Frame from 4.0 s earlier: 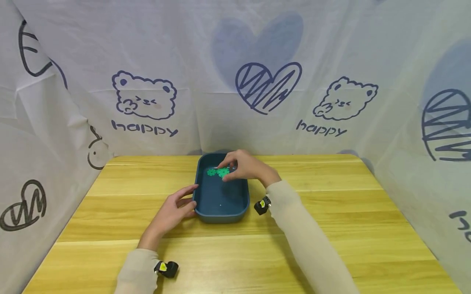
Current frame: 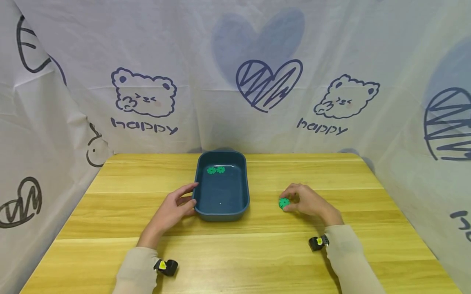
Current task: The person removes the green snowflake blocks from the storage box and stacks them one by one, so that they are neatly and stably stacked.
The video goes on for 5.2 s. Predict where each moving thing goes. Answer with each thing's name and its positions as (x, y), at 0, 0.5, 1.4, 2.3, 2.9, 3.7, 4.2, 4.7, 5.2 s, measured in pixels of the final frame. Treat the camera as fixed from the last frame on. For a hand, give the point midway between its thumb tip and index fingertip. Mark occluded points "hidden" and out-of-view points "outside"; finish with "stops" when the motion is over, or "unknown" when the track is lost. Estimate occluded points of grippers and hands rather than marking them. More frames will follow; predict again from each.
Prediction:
right hand: (278, 201) (278, 201) (278, 201) (278, 201) (273, 194) (242, 175) (221, 169) (211, 165) (208, 168)

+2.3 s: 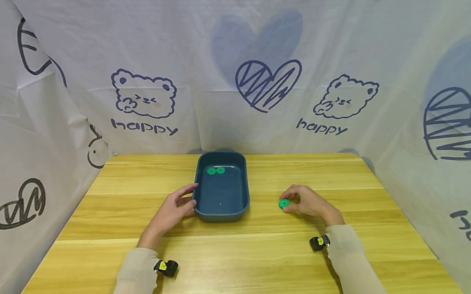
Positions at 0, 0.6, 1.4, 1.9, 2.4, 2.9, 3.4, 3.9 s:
right hand: (278, 201) (273, 194) (242, 176) (221, 169) (211, 165) (208, 169) (210, 171) (209, 175)

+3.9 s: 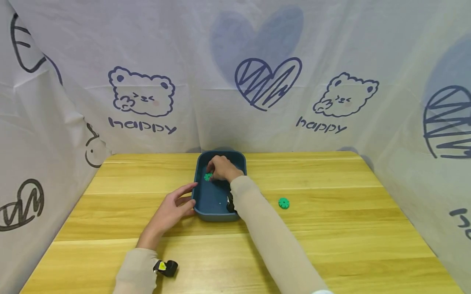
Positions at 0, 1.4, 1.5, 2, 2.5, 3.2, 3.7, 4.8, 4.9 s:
green snowflake block: (208, 176) (211, 169) (215, 167) (230, 170) (249, 175) (267, 187) (274, 193) (284, 200) (284, 200)
right hand: (208, 174) (211, 168) (214, 167) (228, 170) (246, 176) (262, 187) (270, 192) (279, 197) (279, 198)

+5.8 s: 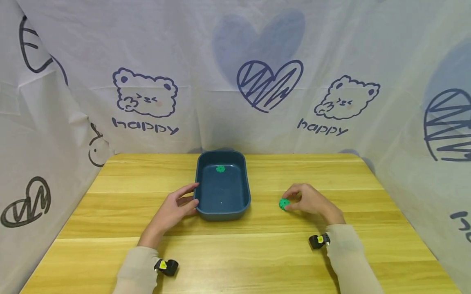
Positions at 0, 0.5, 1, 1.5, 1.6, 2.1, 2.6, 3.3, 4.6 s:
right hand: (279, 201) (280, 201) (279, 201) (276, 201) (276, 202) (277, 202) (277, 202) (274, 193) (217, 165)

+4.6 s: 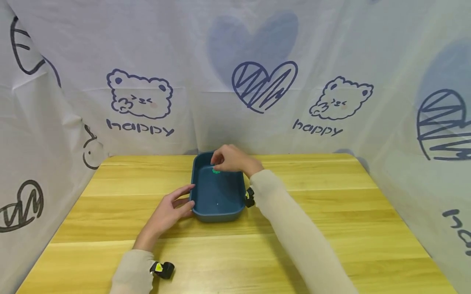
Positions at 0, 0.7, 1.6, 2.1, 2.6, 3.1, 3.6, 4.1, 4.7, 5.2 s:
green snowflake block: (216, 171) hidden (214, 174) (213, 176) (213, 177) (213, 180) (209, 176) (214, 168) (231, 175) (255, 185)
right hand: (213, 166) (206, 167) (213, 172) (212, 174) (212, 175) (212, 178) (208, 174) (212, 169) (228, 176) (251, 185)

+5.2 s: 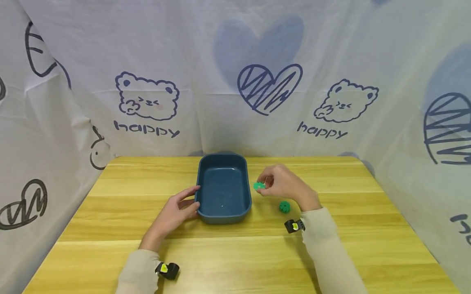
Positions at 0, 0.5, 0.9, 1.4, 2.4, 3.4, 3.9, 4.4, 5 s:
green snowflake block: (259, 186) (274, 192) (280, 196) (286, 200) hidden (320, 245) (320, 243) (314, 236) (309, 224)
right hand: (255, 187) (270, 192) (275, 196) (281, 199) (285, 199) (307, 235) (311, 240) (306, 234) (302, 221)

